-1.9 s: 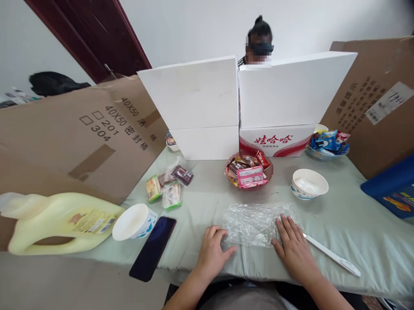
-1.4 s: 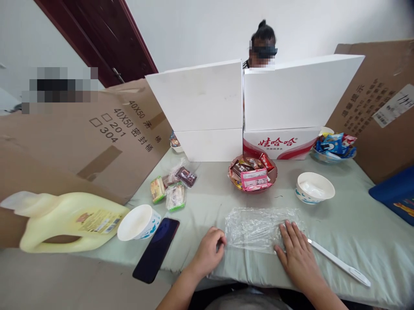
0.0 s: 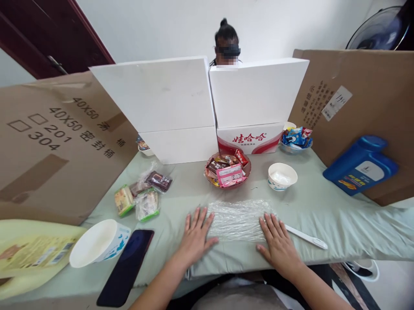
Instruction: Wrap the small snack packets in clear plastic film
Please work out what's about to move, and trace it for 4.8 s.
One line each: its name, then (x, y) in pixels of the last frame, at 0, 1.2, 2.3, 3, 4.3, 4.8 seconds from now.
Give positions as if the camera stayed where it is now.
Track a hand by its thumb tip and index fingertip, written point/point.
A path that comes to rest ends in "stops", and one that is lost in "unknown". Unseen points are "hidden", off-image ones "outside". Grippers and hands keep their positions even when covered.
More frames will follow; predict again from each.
clear plastic film sheet: (238, 220) (239, 224) (232, 222) (263, 257) (252, 236) (255, 233)
left hand: (217, 238)/(216, 215) (205, 218)/(209, 218) (215, 234)/(207, 213) (253, 278)/(260, 265) (248, 227)/(250, 228) (247, 227)/(255, 222)
right hand: (258, 242)/(259, 219) (269, 219)/(267, 220) (250, 243)/(255, 215) (288, 285)/(279, 283) (254, 215)/(253, 214) (268, 245)/(267, 230)

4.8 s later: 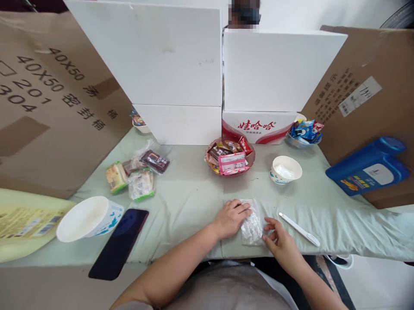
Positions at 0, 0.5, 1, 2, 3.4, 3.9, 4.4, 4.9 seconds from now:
clear plastic film sheet: (252, 223) (250, 222) (250, 222) (251, 224) (253, 219) (280, 172) hidden hidden
left hand: (245, 216)/(253, 212) (245, 216)/(252, 212) (245, 217)/(252, 212) (248, 225)/(253, 215) (246, 222)/(248, 218) (241, 216)/(247, 212) (243, 219)/(247, 212) (156, 158)/(152, 154)
right hand: (264, 235)/(264, 221) (258, 231)/(254, 230) (255, 245)/(257, 239) (257, 255)/(249, 241) (261, 216)/(256, 211) (282, 182)/(275, 181) (270, 174)/(272, 172) (285, 211)/(285, 204)

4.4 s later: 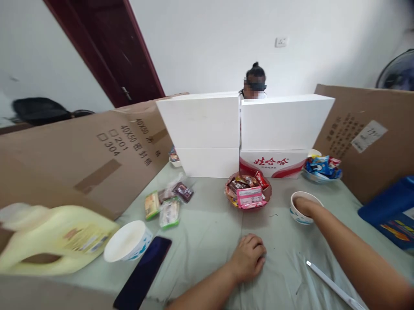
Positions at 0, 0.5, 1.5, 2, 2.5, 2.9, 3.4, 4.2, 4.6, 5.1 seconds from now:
clear plastic film sheet: hidden hidden (204, 192) (203, 182) (246, 243) (244, 247) (244, 247) (244, 247) (248, 248) (257, 260)
reddish-brown snack packet: hidden hidden (205, 195) (203, 182) (246, 241) (244, 244) (244, 244) (244, 244) (248, 247) (257, 266)
dark purple snack packet in film: (183, 192) (185, 194) (207, 210) (207, 210) (207, 210) (208, 208) (209, 208) (171, 206) stops
left hand: (263, 262)/(267, 254) (186, 189)/(183, 186) (206, 197)/(205, 187) (205, 189)/(201, 180) (250, 248)/(241, 229) (213, 215)/(205, 220) (223, 217)/(219, 207) (160, 209)/(159, 202) (250, 249)/(244, 234) (250, 266)/(259, 271)
right hand: (290, 210)/(292, 207) (313, 258)/(313, 250) unknown

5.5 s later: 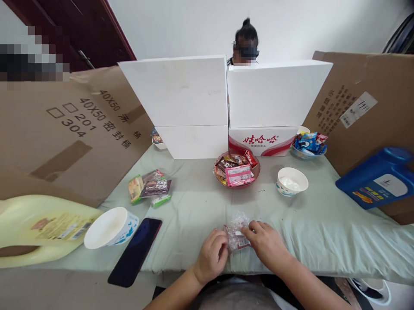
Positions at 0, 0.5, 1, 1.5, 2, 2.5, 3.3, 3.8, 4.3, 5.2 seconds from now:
clear plastic film sheet: (237, 232) (244, 229) (241, 229) (250, 226) (247, 240) (241, 243) (233, 236) (232, 241) (244, 240) (245, 244)
reddish-brown snack packet: (237, 237) (244, 234) (240, 229) (243, 227) (241, 227) (241, 227) hidden hidden hidden hidden
left hand: (226, 244)/(231, 244) (235, 238)/(237, 237) (201, 228)/(208, 222) (231, 228)/(234, 232) (234, 251)/(238, 255) (234, 236)/(241, 220) (236, 149)/(236, 149) (249, 189)/(250, 189) (232, 224)/(234, 206) (207, 270)/(212, 273)
right hand: (252, 236)/(241, 232) (284, 231)/(282, 219) (275, 227)/(270, 227) (273, 227)/(265, 226) (264, 259)/(265, 267) (254, 231)/(252, 215) (254, 232)/(252, 216) (255, 233)/(252, 216) (257, 239)/(257, 217) (285, 280)/(280, 280)

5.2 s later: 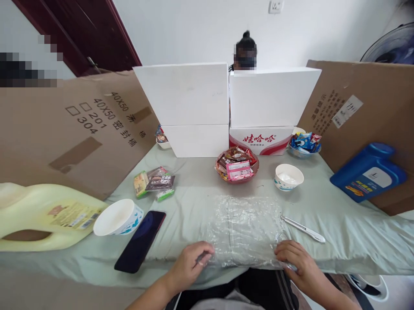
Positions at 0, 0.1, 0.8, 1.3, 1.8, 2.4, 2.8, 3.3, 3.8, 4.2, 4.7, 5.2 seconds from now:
clear plastic film sheet: (245, 232) (246, 233) (244, 217) (244, 216) (249, 219) (243, 222) (248, 223) (248, 222) (247, 222) (247, 215) stops
left hand: (209, 254)/(214, 257) (207, 240)/(209, 244) (211, 210)/(210, 206) (215, 209)/(218, 206) (245, 231)/(248, 209) (218, 226)/(219, 210) (211, 234)/(217, 237) (212, 233)/(218, 231) (213, 225)/(217, 226) (215, 209)/(217, 211) (213, 210)/(217, 203) (242, 234)/(239, 210)
right hand: (282, 264)/(277, 265) (283, 258)/(278, 260) (274, 217)/(275, 207) (274, 217)/(273, 210) (272, 217)/(271, 211) (269, 234)/(269, 212) (283, 248)/(277, 241) (281, 249)/(276, 239) (285, 250)/(279, 243) (278, 225)/(276, 216) (278, 211)/(277, 208) (253, 234)/(255, 208)

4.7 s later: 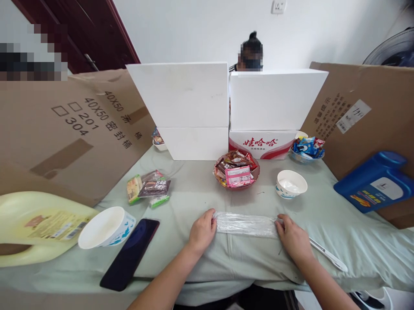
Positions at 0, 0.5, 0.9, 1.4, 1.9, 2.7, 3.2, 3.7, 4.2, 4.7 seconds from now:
clear plastic film sheet: (246, 225) (245, 227) (251, 241) (262, 252) (257, 235) (259, 238) (258, 237) (259, 240) (256, 245) (251, 231)
left hand: (211, 219)/(215, 212) (241, 247)/(238, 219) (247, 247)/(248, 239) (251, 267)/(263, 266) (247, 258)/(256, 248) (254, 224)/(254, 226) (252, 228)/(261, 220) (258, 239)/(262, 225) (256, 236)/(260, 231) (245, 223)/(255, 210)
right hand: (280, 221)/(279, 218) (253, 246)/(256, 218) (284, 279)/(278, 259) (285, 273)/(273, 275) (255, 217)/(254, 218) (258, 221)/(257, 214) (266, 261)/(260, 242) (262, 281)/(253, 258) (265, 272)/(256, 271) (257, 224)/(254, 225)

